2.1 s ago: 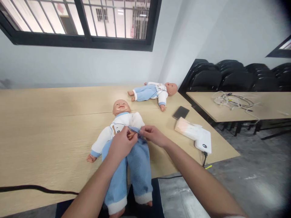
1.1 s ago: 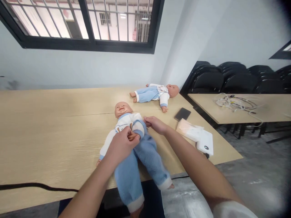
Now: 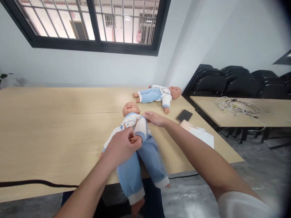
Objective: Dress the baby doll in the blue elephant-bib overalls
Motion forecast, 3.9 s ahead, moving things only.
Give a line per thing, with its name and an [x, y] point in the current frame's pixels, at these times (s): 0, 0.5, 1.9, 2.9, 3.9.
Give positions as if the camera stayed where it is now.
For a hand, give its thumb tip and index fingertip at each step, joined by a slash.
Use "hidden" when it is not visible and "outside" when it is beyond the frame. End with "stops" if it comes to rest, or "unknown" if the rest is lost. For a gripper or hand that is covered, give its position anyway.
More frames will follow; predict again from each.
left hand: [139, 139]/[131, 141] [143, 141]/[135, 144] [134, 131]/[129, 137] [141, 131]/[136, 136] [141, 133]/[143, 132]

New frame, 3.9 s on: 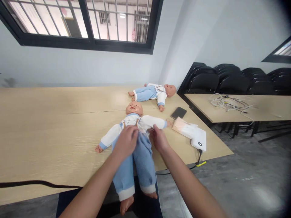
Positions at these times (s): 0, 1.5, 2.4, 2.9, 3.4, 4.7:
baby doll in blue overalls and white top: [134, 140] [139, 144] [140, 143] [139, 143] [136, 141] [137, 142]
left hand: [136, 131]/[138, 129] [122, 132]/[121, 132] [126, 131]/[123, 129] [129, 123]/[130, 118] [127, 120]/[127, 114] [126, 120]/[126, 116]
right hand: [154, 123]/[151, 124] [145, 123]/[145, 122] [146, 126]/[144, 122] [146, 127]/[143, 123] [126, 137]/[128, 135] [126, 131]/[126, 128]

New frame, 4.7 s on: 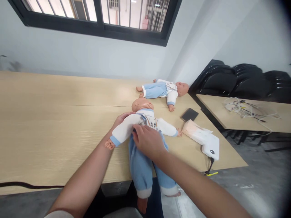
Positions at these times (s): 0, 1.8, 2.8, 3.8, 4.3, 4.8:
baby doll in blue overalls and white top: [145, 144] [139, 141] [135, 139] stops
right hand: [134, 131]/[134, 128] [118, 133]/[116, 128] [150, 122]/[149, 120] [150, 123]/[146, 121] [133, 119]/[133, 109] [147, 120]/[145, 122]

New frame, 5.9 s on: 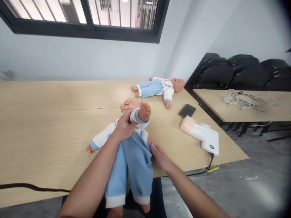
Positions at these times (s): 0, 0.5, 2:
left hand: [139, 120]/[138, 112] [139, 120]/[139, 112] [147, 119]/[146, 110]
right hand: [151, 142]/[148, 150] [147, 136]/[144, 135] [153, 127]/[149, 132]

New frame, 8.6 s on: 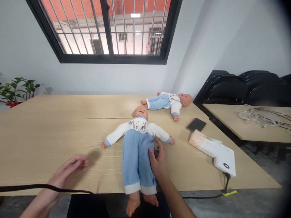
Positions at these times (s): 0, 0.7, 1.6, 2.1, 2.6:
baby doll in blue overalls and white top: [139, 143] [120, 124] [79, 109] [73, 107] [66, 106]
right hand: [151, 148]/[155, 139] [123, 136]/[125, 129] [107, 156]/[101, 156] stops

